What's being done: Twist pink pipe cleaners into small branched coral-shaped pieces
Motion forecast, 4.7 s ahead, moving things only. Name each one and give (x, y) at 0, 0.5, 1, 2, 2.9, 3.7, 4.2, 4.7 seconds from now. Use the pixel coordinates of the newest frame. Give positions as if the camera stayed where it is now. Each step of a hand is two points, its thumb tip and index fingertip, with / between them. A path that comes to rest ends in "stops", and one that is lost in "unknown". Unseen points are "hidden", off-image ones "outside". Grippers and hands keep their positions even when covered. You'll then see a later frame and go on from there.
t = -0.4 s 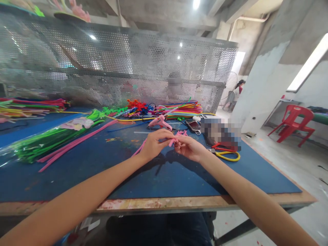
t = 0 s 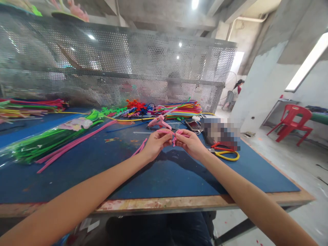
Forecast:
left hand: (173, 135)/(172, 135) (175, 136)/(174, 139) (174, 135)/(172, 136) (176, 142)/(176, 142) (175, 138)/(174, 139) (169, 133)/(167, 134) (174, 137)/(167, 137) (171, 144)/(175, 144)
right hand: (176, 136)/(177, 136) (176, 136)/(177, 136) (178, 134)/(179, 133) (175, 144)/(176, 138) (174, 139)/(175, 138) (171, 151)/(170, 154) (181, 130)/(175, 137) (175, 141)/(176, 143)

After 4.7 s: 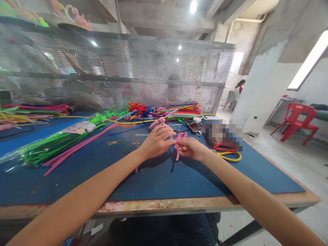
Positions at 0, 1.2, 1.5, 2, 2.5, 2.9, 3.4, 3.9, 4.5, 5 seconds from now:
left hand: (173, 145)/(177, 145) (178, 155)/(181, 160) (177, 145)/(179, 147) (173, 140)/(171, 137) (172, 132)/(166, 130) (170, 137)/(168, 129) (176, 144)/(174, 146) (180, 147)/(176, 153) (180, 144)/(178, 146) (180, 142)/(178, 145)
right hand: (176, 142)/(177, 144) (177, 146)/(178, 141) (176, 142)/(179, 138) (176, 141)/(177, 139) (182, 131)/(190, 128) (179, 139)/(182, 132) (176, 140)/(181, 134) (181, 142)/(186, 133) (178, 135)/(177, 140) (176, 138)/(177, 141)

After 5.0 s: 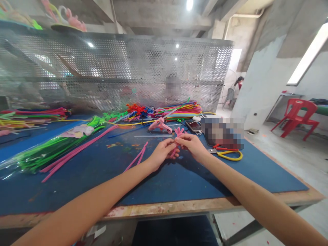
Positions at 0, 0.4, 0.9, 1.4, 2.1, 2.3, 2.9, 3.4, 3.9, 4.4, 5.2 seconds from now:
left hand: (179, 143)/(178, 146) (178, 142)/(177, 145) (179, 143)/(177, 147) (178, 144)/(179, 146) (173, 145)/(172, 144) (174, 145)/(172, 144) (174, 144)/(174, 145) (173, 143)/(169, 140) (173, 155)/(172, 158) (174, 146)/(172, 142) (171, 149)/(177, 151)
right hand: (176, 140)/(177, 142) (179, 134)/(181, 140) (184, 129)/(185, 136) (176, 138)/(179, 141) (176, 143)/(176, 147) (176, 144)/(176, 147) (174, 143)/(175, 147) (177, 136)/(175, 142) (175, 147)/(179, 152) (173, 147)/(176, 148) (178, 139)/(175, 151)

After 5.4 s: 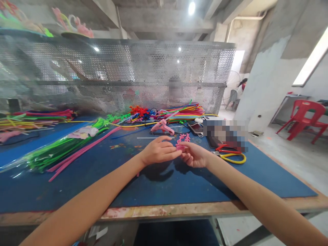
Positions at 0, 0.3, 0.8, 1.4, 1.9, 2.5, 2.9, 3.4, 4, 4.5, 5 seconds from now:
left hand: (174, 154)/(181, 156) (175, 149)/(176, 141) (175, 145)/(171, 142) (175, 145)/(172, 146) (176, 148)/(175, 148) (177, 154)/(178, 153) (175, 146)/(172, 144) (175, 142)/(170, 143) (175, 145)/(170, 142) (175, 150)/(175, 149) (176, 149)/(172, 143)
right hand: (178, 144)/(181, 151) (176, 149)/(177, 151) (180, 138)/(180, 148) (179, 148)/(177, 151) (181, 141)/(180, 151) (179, 147)/(182, 148) (178, 147)/(175, 145) (175, 143)/(175, 142) (180, 150)/(182, 154) (178, 148)/(182, 153) (180, 145)/(182, 148)

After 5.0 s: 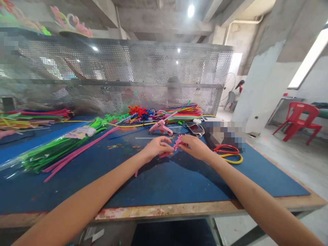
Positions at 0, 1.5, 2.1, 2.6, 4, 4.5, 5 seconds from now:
left hand: (175, 149)/(170, 143) (175, 151)/(174, 153) (177, 150)/(178, 150) (179, 151)/(177, 152) (179, 147)/(177, 142) (178, 145)/(178, 145) (176, 145)/(175, 146)
right hand: (179, 146)/(180, 148) (176, 148)/(179, 153) (177, 147)/(183, 152) (176, 141)/(179, 149) (177, 140)/(177, 143) (177, 142)/(178, 141) (177, 145)/(175, 145)

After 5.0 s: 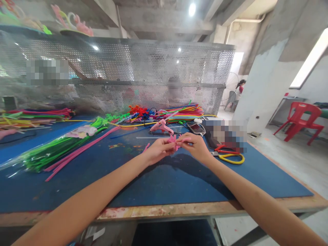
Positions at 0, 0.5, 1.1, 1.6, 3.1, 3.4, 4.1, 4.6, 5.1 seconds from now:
right hand: (179, 144)/(176, 144) (180, 145)/(177, 145) (178, 149)/(174, 152) (179, 144)/(178, 145) (178, 143)/(174, 142) (177, 141)/(176, 140) (177, 143)/(176, 139) (179, 141)/(180, 141) (178, 143)/(182, 139)

